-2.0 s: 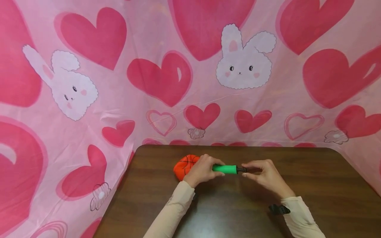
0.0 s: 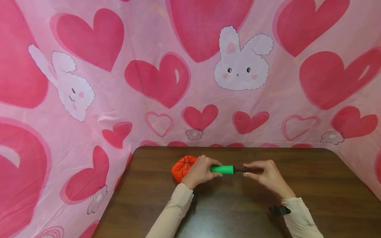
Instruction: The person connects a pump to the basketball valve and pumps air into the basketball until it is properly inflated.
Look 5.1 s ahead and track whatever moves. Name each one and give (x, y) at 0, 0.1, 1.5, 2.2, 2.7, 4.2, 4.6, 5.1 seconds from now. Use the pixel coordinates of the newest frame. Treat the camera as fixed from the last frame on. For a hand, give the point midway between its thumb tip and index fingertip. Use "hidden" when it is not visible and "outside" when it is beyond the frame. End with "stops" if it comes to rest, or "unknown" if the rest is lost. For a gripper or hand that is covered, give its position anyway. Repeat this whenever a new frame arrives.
right hand: (244, 172) (241, 172) (258, 172) (266, 170) (259, 172) (239, 171) (243, 171) (256, 170)

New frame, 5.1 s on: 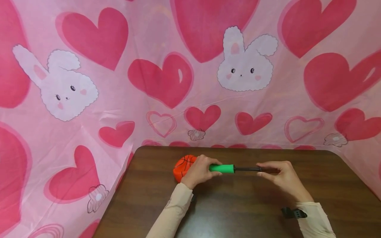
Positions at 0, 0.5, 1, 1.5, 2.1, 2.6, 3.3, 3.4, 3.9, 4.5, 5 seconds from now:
right hand: (259, 172) (267, 172) (265, 171) (253, 171) (238, 171) (239, 171) (245, 170) (248, 170) (260, 170) (265, 169) (261, 169)

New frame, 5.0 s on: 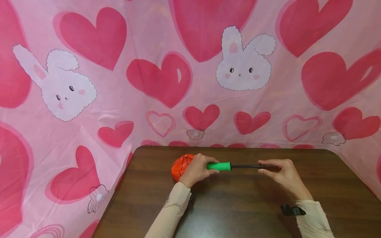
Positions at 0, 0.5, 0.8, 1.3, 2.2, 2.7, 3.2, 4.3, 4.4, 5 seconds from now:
right hand: (260, 168) (248, 168) (240, 168) (237, 169) (238, 169) (244, 169) (256, 169) (262, 167) (260, 168) (247, 167)

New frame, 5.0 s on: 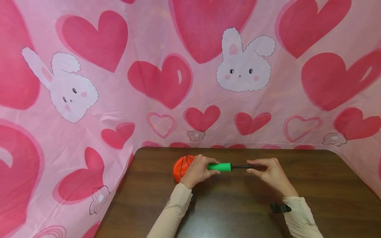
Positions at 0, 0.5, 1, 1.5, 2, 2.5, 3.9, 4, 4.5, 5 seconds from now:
right hand: (248, 168) (238, 168) (237, 168) (237, 168) (238, 168) (246, 167) (261, 165) (261, 165) (250, 165) (237, 166)

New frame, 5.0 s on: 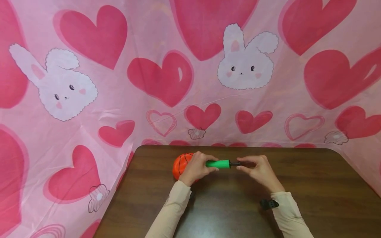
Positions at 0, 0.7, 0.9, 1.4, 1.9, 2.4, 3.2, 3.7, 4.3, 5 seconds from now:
right hand: (238, 165) (236, 167) (237, 166) (238, 165) (242, 165) (253, 163) (262, 162) (259, 162) (243, 163) (236, 166)

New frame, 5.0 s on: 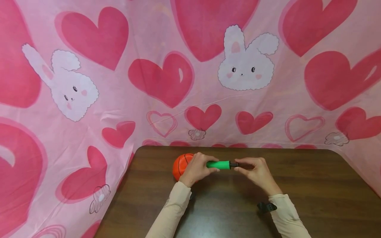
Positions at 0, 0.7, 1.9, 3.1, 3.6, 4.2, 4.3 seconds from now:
right hand: (236, 166) (237, 166) (262, 163) (255, 163) (238, 165) stops

